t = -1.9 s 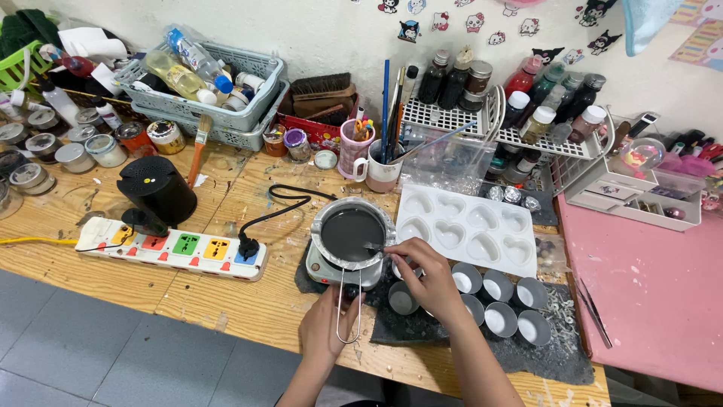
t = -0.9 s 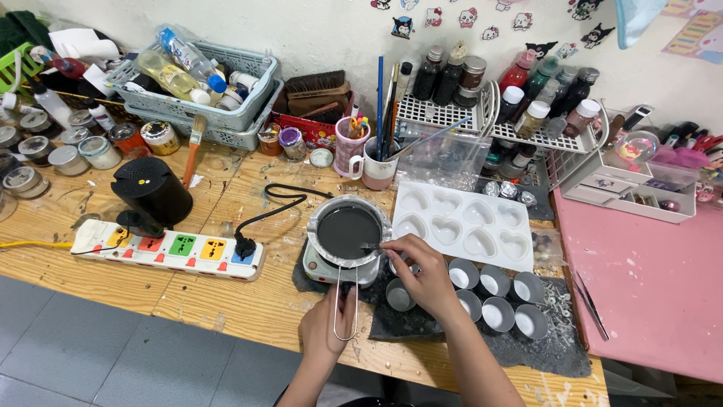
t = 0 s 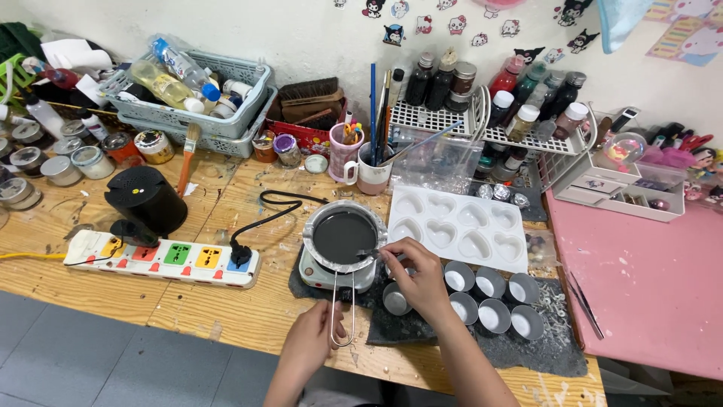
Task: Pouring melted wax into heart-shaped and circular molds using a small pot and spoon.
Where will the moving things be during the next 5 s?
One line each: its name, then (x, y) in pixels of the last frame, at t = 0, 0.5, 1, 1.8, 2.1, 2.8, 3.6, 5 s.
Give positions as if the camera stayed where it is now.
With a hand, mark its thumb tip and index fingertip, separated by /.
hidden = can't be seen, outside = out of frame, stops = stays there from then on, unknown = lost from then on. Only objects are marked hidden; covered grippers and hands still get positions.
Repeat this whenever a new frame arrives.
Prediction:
small steel melting pot with wire handle: (345, 237) (348, 239) (348, 237) (389, 235) (443, 232) (502, 224) (489, 222) (467, 218)
metal spoon: (376, 253) (379, 252) (382, 253) (426, 253) (488, 250) (534, 243) (524, 240) (565, 253)
left hand: (341, 304)/(340, 323) (347, 296)/(367, 301) (354, 287)/(364, 296) (392, 290)/(400, 303) (440, 289)/(445, 301) (496, 279)/(498, 291) (485, 279)/(486, 290) (467, 267)/(471, 279)
right hand: (385, 254)/(382, 250) (395, 254)/(386, 246) (403, 268)/(396, 256) (461, 268)/(452, 258) (528, 267)/(519, 258) (586, 249)/(575, 245) (572, 241)/(562, 237) (604, 260)/(594, 257)

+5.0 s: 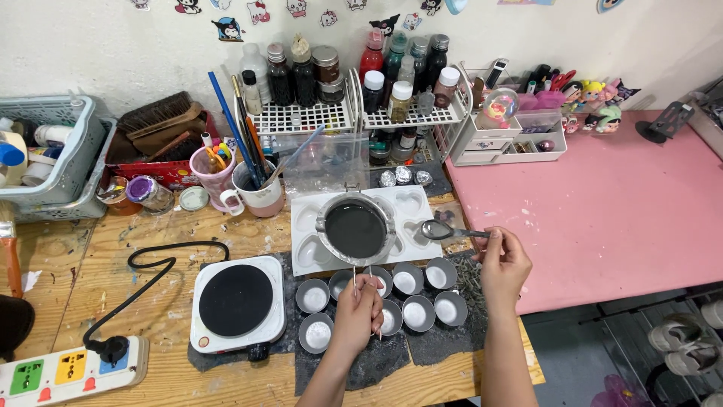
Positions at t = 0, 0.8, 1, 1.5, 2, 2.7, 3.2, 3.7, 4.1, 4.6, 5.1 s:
metal spoon: (461, 233) (406, 226) (400, 231) (404, 233) (419, 229) (458, 228) (455, 222) (406, 228) (397, 236) (460, 229) (455, 226)
right hand: (495, 232)/(487, 229) (442, 230)/(433, 225) (426, 230)/(419, 226) (453, 222)/(441, 223) (466, 218)/(455, 220) (500, 226)/(490, 225) (495, 227)/(487, 224) (442, 230)/(434, 225) (442, 224)/(431, 225) (509, 227)/(499, 226) (484, 232)/(477, 229)

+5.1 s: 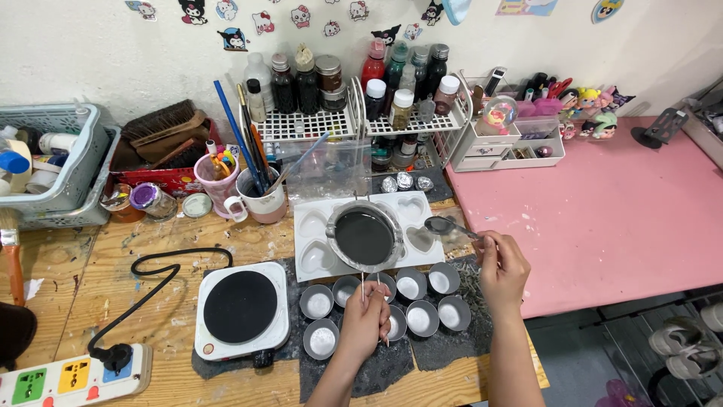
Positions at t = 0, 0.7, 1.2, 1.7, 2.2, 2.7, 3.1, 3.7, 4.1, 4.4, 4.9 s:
small steel melting pot with wire handle: (364, 236) (366, 235) (365, 235) (359, 235) (359, 235) (364, 234) (362, 233) (343, 232) (340, 234) (341, 234) (349, 232)
metal spoon: (460, 231) (408, 235) (422, 235) (460, 233) (452, 224) (407, 233) (400, 238) (433, 235) (429, 240) (432, 231) (390, 233)
left hand: (381, 288)/(388, 296) (384, 288)/(389, 297) (382, 289)/(390, 297) (377, 285)/(385, 295) (379, 287)/(386, 295) (381, 288)/(387, 296) (381, 288)/(387, 295) (368, 280)/(377, 288) (365, 281)/(373, 288) (367, 281)/(375, 288) (373, 283)/(379, 291)
right hand: (488, 237)/(481, 234) (439, 236)/(432, 232) (474, 225)/(463, 225) (503, 231)/(494, 229) (506, 228)/(495, 226) (437, 231)/(430, 227) (446, 222)/(434, 225) (481, 227)/(469, 227) (458, 238)/(452, 234) (473, 233)/(465, 228) (418, 227)/(412, 225)

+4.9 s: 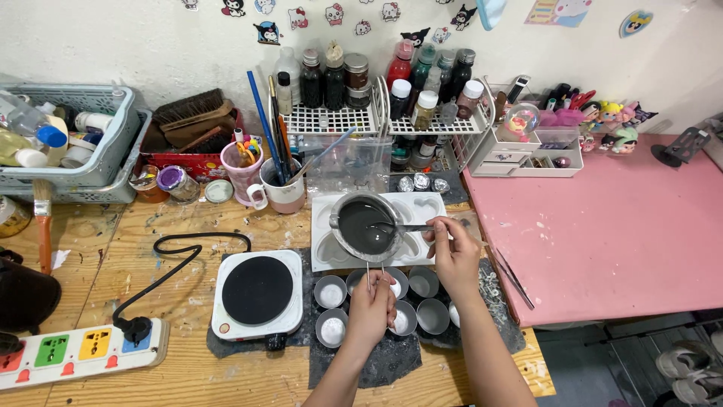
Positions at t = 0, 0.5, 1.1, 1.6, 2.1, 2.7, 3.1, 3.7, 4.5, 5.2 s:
small steel melting pot with wire handle: (367, 225) (366, 226) (356, 225) (362, 226) (371, 227) (364, 227) (361, 227) (358, 226) (359, 226) (350, 224)
metal spoon: (408, 228) (416, 231) (447, 236) (447, 223) (412, 232) (437, 232) (447, 237) (442, 221) (391, 231) (421, 209)
right hand: (436, 225)/(430, 223) (465, 218)/(452, 221) (484, 231)/(475, 230) (498, 227)/(488, 225) (444, 224)/(435, 224) (490, 222)/(477, 225) (489, 232)/(479, 232) (492, 224)/(483, 221) (433, 216)/(422, 219) (470, 200)/(458, 203)

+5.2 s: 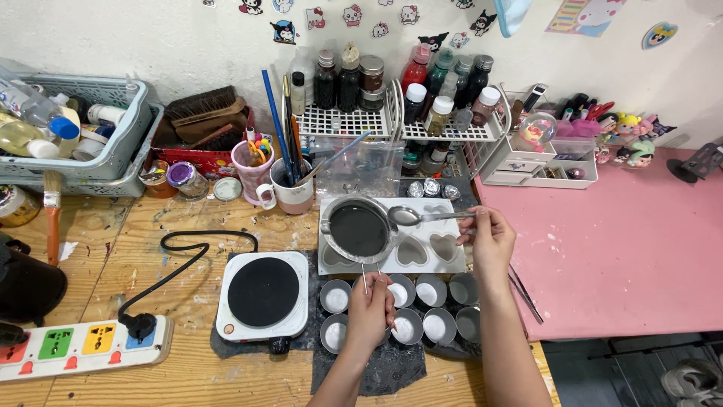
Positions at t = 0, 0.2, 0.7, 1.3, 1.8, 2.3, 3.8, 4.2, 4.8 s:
metal spoon: (432, 216) (439, 214) (441, 212) (409, 225) (403, 232) (442, 212) (394, 238) (427, 216) (438, 208)
right hand: (483, 209)/(470, 211) (484, 209)/(472, 210) (469, 215)/(461, 210) (439, 226)/(432, 222) (451, 215)/(439, 220) (487, 206)/(475, 208) (439, 216)/(428, 221) (479, 206)/(467, 207) (465, 211)/(459, 207)

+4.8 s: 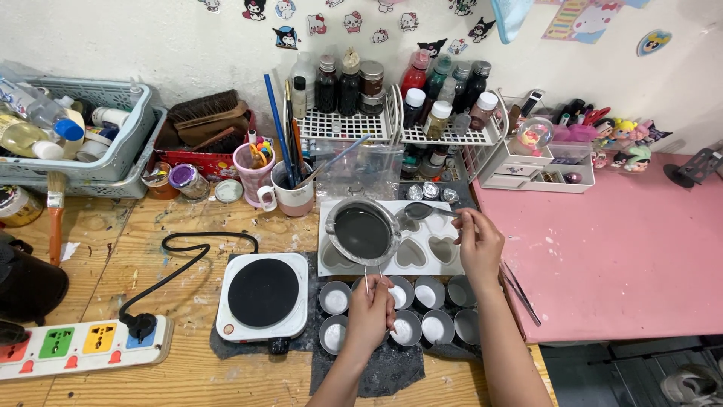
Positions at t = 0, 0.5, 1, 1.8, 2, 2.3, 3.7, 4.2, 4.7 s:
metal spoon: (438, 211) (409, 218) (387, 248) (390, 253) (391, 254) (390, 254) (394, 257) (395, 257) (408, 242)
right hand: (465, 214)/(458, 210) (450, 234)/(441, 226) (417, 277)/(401, 260) (410, 239)/(413, 236) (413, 236)/(415, 233) (423, 228)/(426, 224) (440, 261)/(439, 258) (417, 293)/(417, 265) (437, 249)/(431, 243)

